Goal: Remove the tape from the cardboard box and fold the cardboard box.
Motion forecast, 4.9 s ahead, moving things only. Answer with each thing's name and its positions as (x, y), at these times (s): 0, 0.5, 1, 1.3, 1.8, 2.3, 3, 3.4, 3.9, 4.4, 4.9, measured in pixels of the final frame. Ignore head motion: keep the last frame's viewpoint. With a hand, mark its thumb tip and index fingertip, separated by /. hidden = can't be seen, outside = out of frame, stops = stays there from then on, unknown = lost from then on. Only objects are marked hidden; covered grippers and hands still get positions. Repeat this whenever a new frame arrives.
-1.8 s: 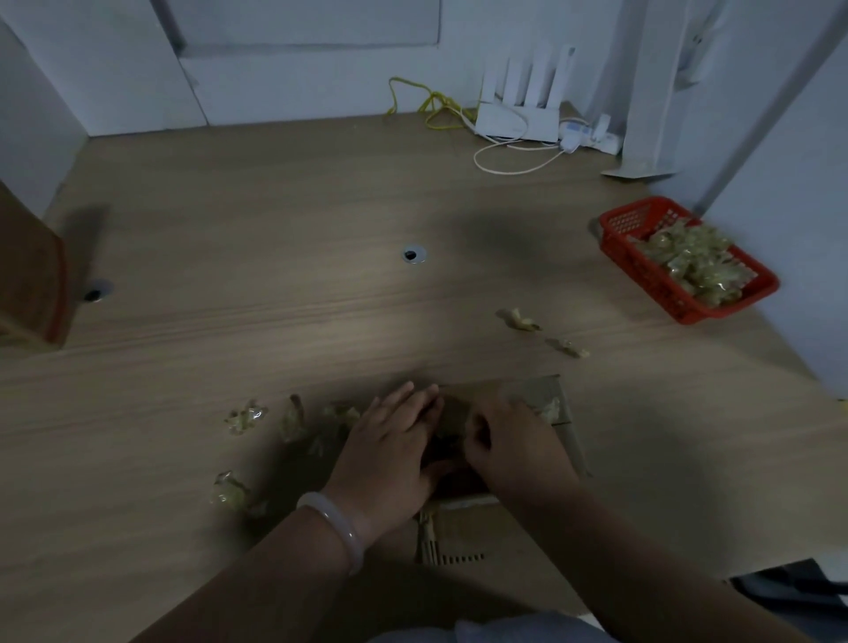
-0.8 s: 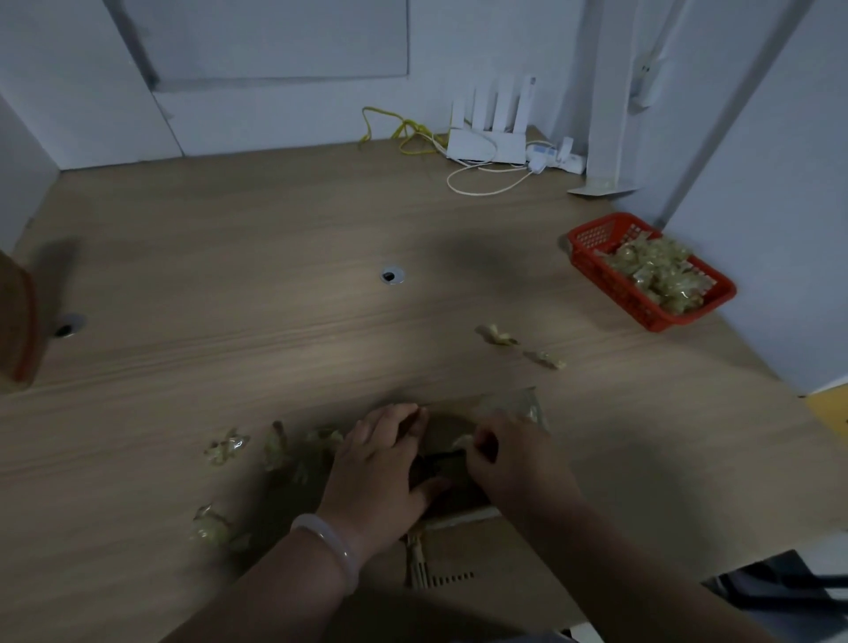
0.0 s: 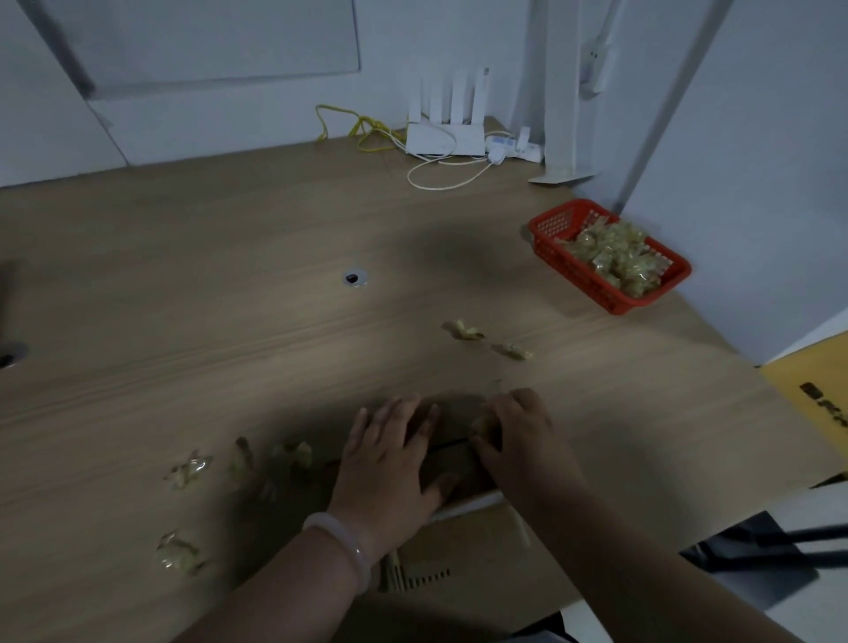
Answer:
crumpled piece of clear tape: (482, 424) (493, 422) (505, 420) (508, 421) (543, 432) (520, 425) (524, 426) (521, 427) (523, 427) (516, 436) hidden
left hand: (455, 465)/(437, 394) (456, 470)/(437, 396) (456, 471)/(436, 398) (457, 473)/(437, 398) (458, 473)/(437, 400) (456, 475)/(435, 401) (458, 475)/(438, 407) (457, 478)/(436, 411) stops
right hand: (472, 430)/(483, 404) (538, 418)/(543, 415) (509, 422)/(501, 404) (504, 419)/(508, 416) (524, 429)/(526, 426) (524, 420)/(516, 408) (518, 431)/(528, 428) (535, 425)/(528, 415) (519, 433)/(541, 440) (512, 437)/(515, 438) (526, 416)/(537, 415)

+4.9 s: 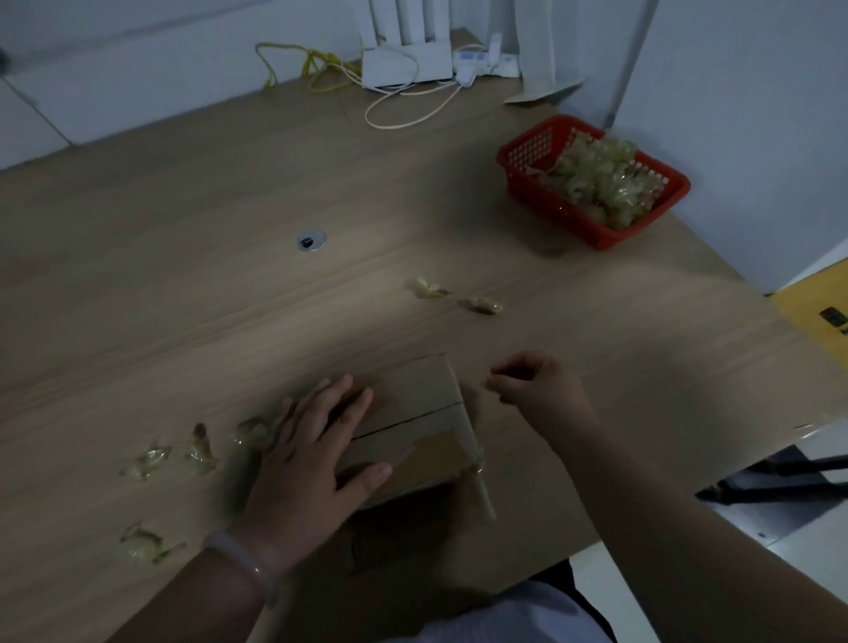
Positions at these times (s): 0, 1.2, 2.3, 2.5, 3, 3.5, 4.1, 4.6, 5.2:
plain brown cardboard box: (404, 453) (395, 456) (379, 419) (375, 380) (405, 436) (402, 486) (396, 479) (411, 487) (412, 453)
crumpled piece of clear tape: hidden (483, 364) (483, 364) (483, 364) (483, 364) (483, 364) (483, 364) (480, 330) (463, 320)
left hand: (383, 463)/(368, 391) (302, 461)/(287, 450) (319, 441)/(241, 361) (281, 449)/(263, 363) (320, 589)/(369, 511) (384, 503)/(351, 441) (391, 507)/(361, 440) (391, 502)/(357, 437) (402, 470)/(368, 411)
right hand: (483, 378)/(494, 376) (460, 412)/(447, 396) (414, 409)/(431, 335) (443, 362)/(448, 308) (498, 448)/(492, 419) (482, 507)/(489, 424) (437, 419)/(431, 389) (477, 341)/(484, 315) (425, 452)/(425, 390)

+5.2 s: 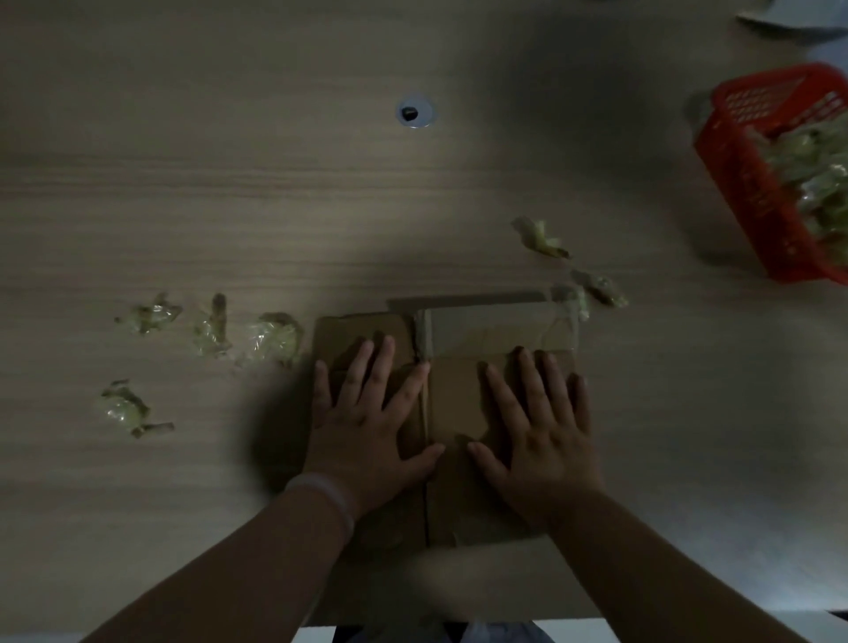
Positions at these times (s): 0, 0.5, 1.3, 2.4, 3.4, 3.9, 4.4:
plain brown cardboard box: (448, 424) (454, 452) (485, 513) hidden outside outside outside
left hand: (438, 448)/(420, 363) (424, 503)/(419, 438) (389, 542)/(323, 504) outside outside outside outside
right hand: (471, 439)/(496, 367) (511, 480)/(535, 410) (581, 521)/(616, 490) unknown

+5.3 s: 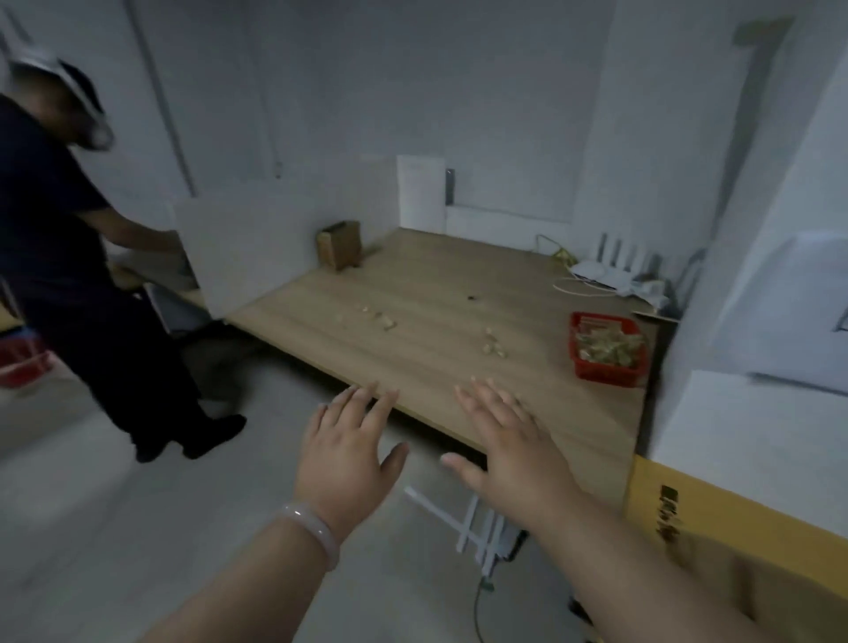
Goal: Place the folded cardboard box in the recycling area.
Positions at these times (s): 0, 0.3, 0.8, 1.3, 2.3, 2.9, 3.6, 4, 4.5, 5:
cardboard box with red print: (339, 247) (339, 247) (339, 247) (339, 247) (339, 247) (342, 245) (367, 249) (388, 259) (410, 301) (405, 316)
left hand: (407, 447)/(391, 393) (296, 374)/(280, 327) (282, 282)/(270, 252) (285, 248)/(275, 229) (317, 231)/(308, 221) (331, 244)/(320, 235) (338, 228)/(348, 234) (353, 258)/(366, 251) (389, 288)/(388, 280) (389, 296)/(388, 306)
right hand: (444, 449)/(460, 378) (319, 365)/(335, 304) (303, 277)/(314, 239) (301, 244)/(312, 221) (332, 234)/(341, 221) (349, 254)/(361, 244) (372, 248)/(380, 249) (385, 265)/(399, 258) (437, 296)/(443, 306) (439, 307)/(438, 325)

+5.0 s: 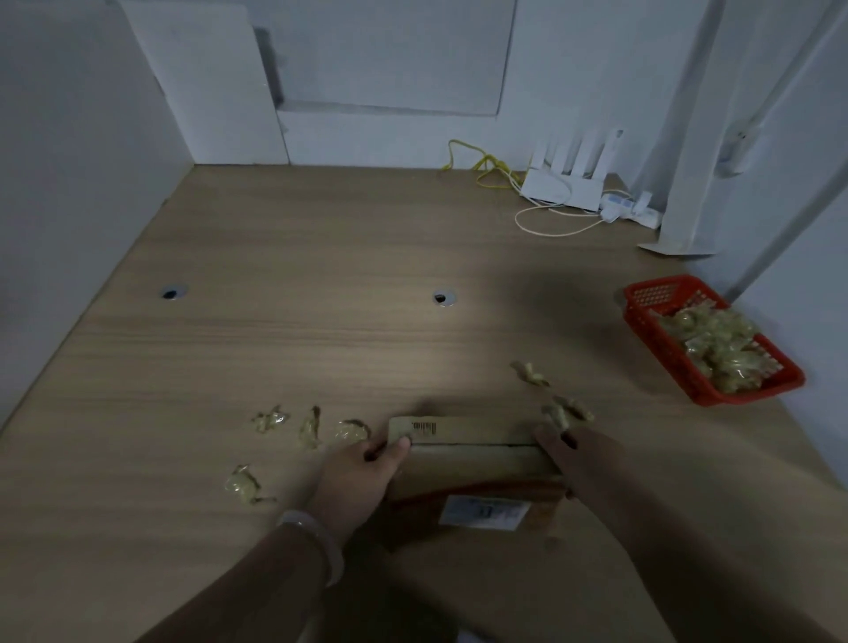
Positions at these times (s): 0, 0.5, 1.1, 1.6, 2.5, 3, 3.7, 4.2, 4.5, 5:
left hand: (404, 438)/(398, 448) (407, 463)/(399, 451) (385, 473)/(393, 466) (402, 511)/(391, 514) (392, 451)/(399, 448) (384, 445)/(392, 454) (374, 438)/(385, 451) (379, 454)/(381, 463) (376, 464)/(379, 473) (385, 472)/(384, 469)
right hand: (536, 425)/(558, 469) (534, 454)/(537, 402) (456, 482)/(447, 436) (456, 479)/(443, 430) (455, 497)/(444, 443) (454, 497)/(444, 444) (455, 490)/(444, 437) (454, 484)/(443, 433) stops

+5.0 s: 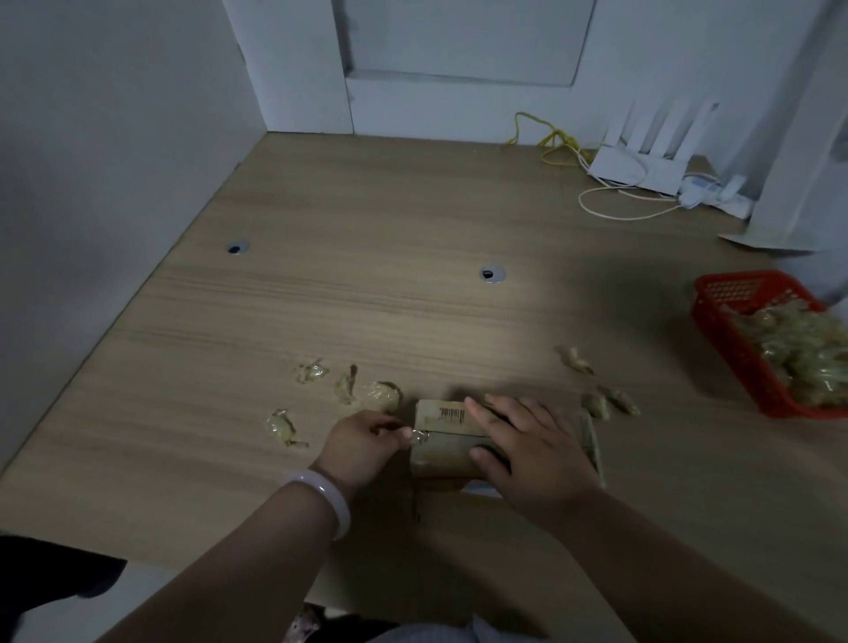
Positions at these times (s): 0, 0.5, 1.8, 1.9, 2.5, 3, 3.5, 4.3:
strip of clear tape: hidden hidden (567, 446) (565, 442) (569, 444) (576, 459) (574, 433) (540, 421)
left hand: (410, 430)/(409, 427) (420, 439)/(401, 386) (495, 434)/(493, 380) (496, 432)/(494, 379) (499, 434)/(495, 380) (500, 435)/(495, 382) (503, 429)/(494, 377) (510, 427)/(511, 413)
right hand: (475, 447)/(472, 399) (467, 452)/(461, 395) (576, 434)/(583, 440) (581, 446)/(586, 452) (586, 460)/(584, 462) (580, 471)/(586, 482) (576, 486)/(588, 499) (547, 447)/(548, 458)

